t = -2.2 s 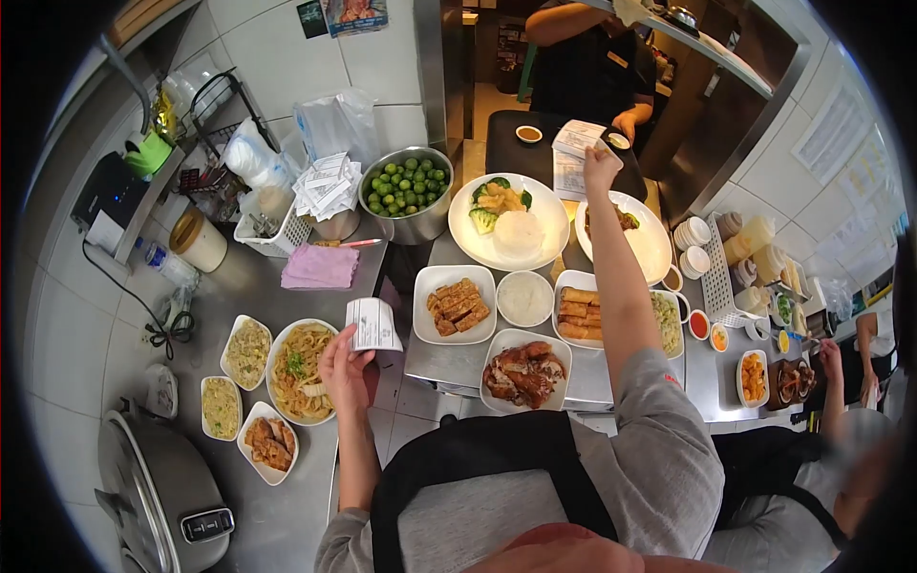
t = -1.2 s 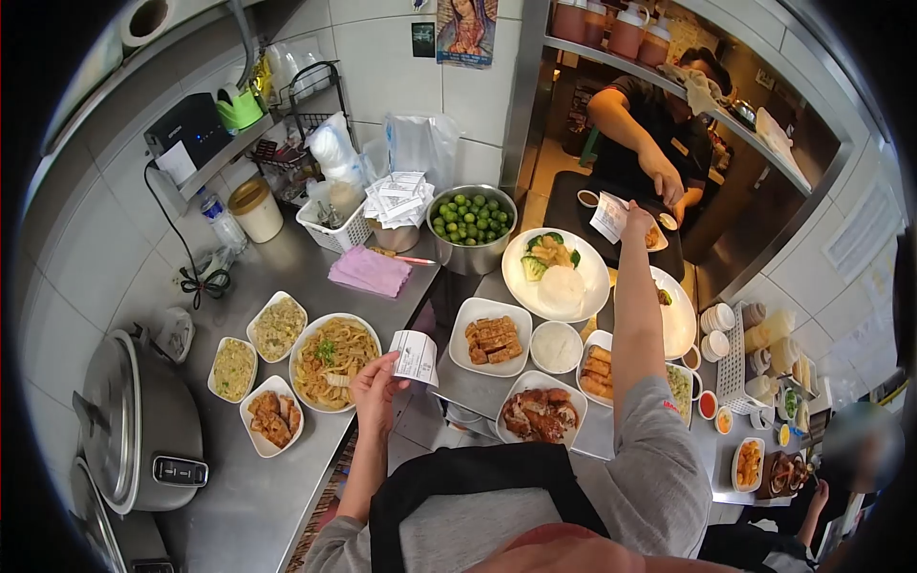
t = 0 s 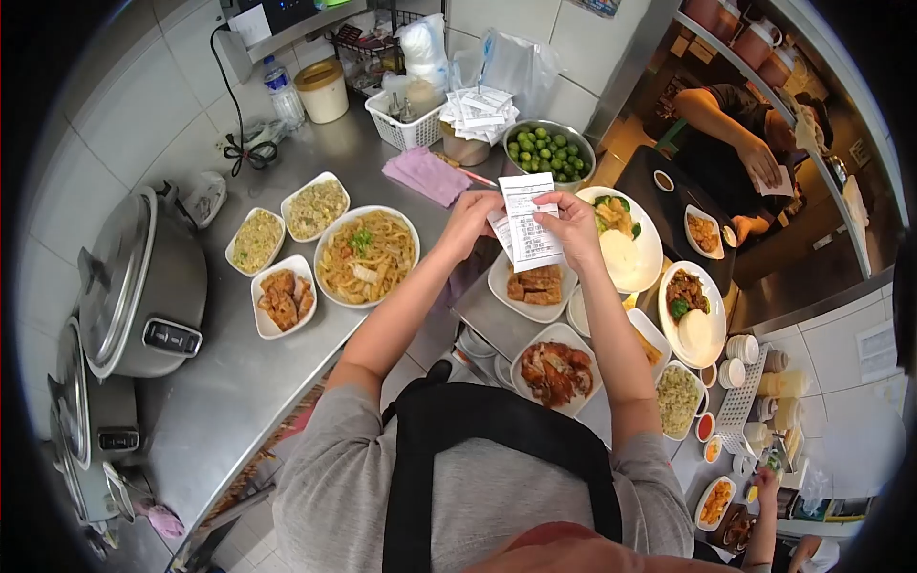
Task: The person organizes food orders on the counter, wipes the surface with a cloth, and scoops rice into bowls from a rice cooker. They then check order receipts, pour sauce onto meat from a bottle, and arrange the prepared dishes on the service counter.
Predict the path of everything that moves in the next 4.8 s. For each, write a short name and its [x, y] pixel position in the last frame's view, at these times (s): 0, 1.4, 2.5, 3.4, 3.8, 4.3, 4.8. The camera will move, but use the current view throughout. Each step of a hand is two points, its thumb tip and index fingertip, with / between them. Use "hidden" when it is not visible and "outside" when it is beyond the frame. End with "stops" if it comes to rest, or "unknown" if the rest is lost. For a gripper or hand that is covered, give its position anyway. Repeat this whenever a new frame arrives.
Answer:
white printed order receipt: [502, 226] [477, 90] hidden hidden hidden hidden hidden
long white order receipt: [532, 221] [486, 99] hidden hidden hidden hidden hidden
large white plate of broccoli and rice: [619, 239] [619, 239] [619, 239] [619, 239] [619, 239] [615, 240] [636, 229]
square dish of roast chicken: [556, 371] [556, 371] [556, 371] [556, 371] [559, 375] [587, 422] [565, 389]
left hand: [500, 192]/[512, 202] [472, 96]/[459, 72] [610, 501]/[628, 482] [498, 364]/[502, 349] [526, 279]/[532, 259] [569, 221]/[569, 220] [590, 217]/[593, 214]
right hand: [534, 214]/[537, 198] [496, 96]/[501, 86] [635, 526]/[627, 491] [589, 421]/[592, 406] [569, 414]/[579, 395] [590, 460]/[596, 441] [577, 424]/[585, 406]

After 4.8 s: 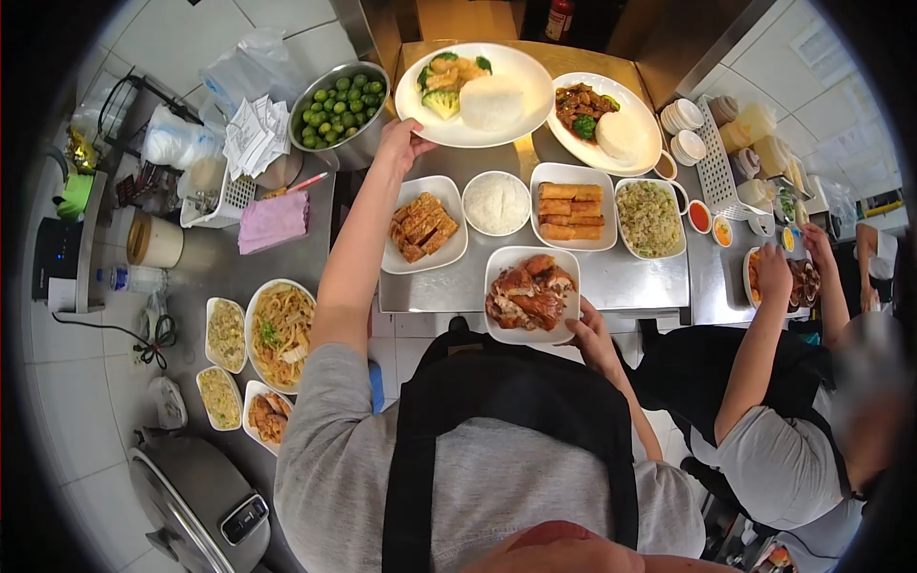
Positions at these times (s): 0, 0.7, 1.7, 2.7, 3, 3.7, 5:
large white plate of broccoli and rice: [474, 95] [326, 243] [331, 298] [388, 265] [386, 263] [386, 265] [363, 262]
square dish of roast chicken: [532, 295] [517, 283] stops
square dish of sliced fried cutlet: [423, 225] [437, 231] [444, 126] [437, 97] stops
square dish of spring rolls: [572, 208] [572, 208] [572, 208] [572, 208] [572, 208] [572, 208] [468, 177]
left hand: [420, 124]/[424, 117] [286, 327]/[276, 299] [318, 380]/[304, 360] [355, 330]/[349, 314] [355, 329]/[349, 311] [357, 331]/[351, 313] [337, 337]/[328, 320]
right hand: [568, 320]/[564, 294] [464, 244]/[452, 199] [483, 107]/[477, 110] [548, 130]/[561, 122] [522, 110]/[531, 101] [473, 238]/[453, 166] [432, 144]/[426, 147]

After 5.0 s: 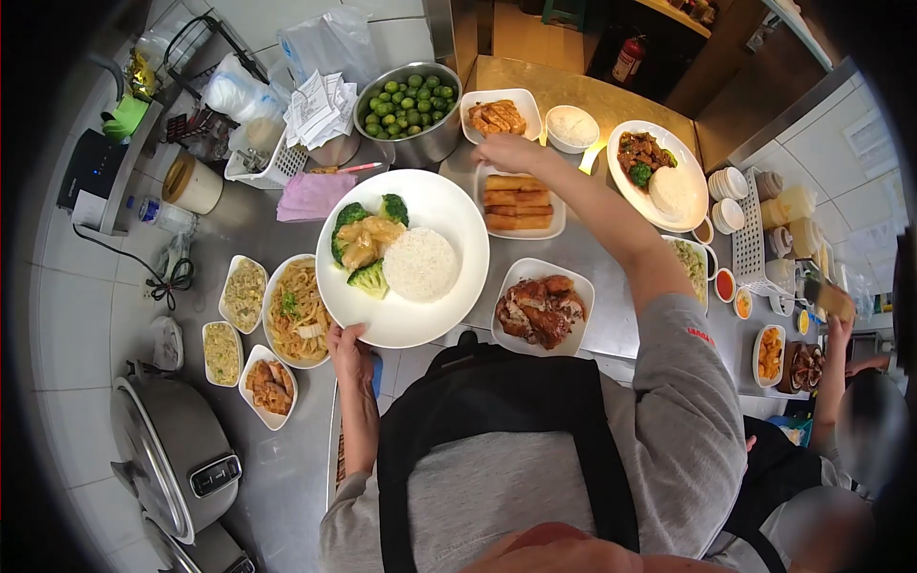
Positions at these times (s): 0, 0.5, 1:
large white plate of broccoli and rice: [403, 258] [398, 266] [433, 305]
square dish of roast chicken: [542, 309] [546, 302] [572, 205]
square dish of spring rolls: [519, 201] [494, 192] [494, 192]
left hand: [359, 324]/[354, 305] [357, 332]/[350, 312] [391, 362]/[386, 343]
right hand: [491, 161]/[484, 161] [578, 270]/[569, 264] [602, 172]/[585, 166]

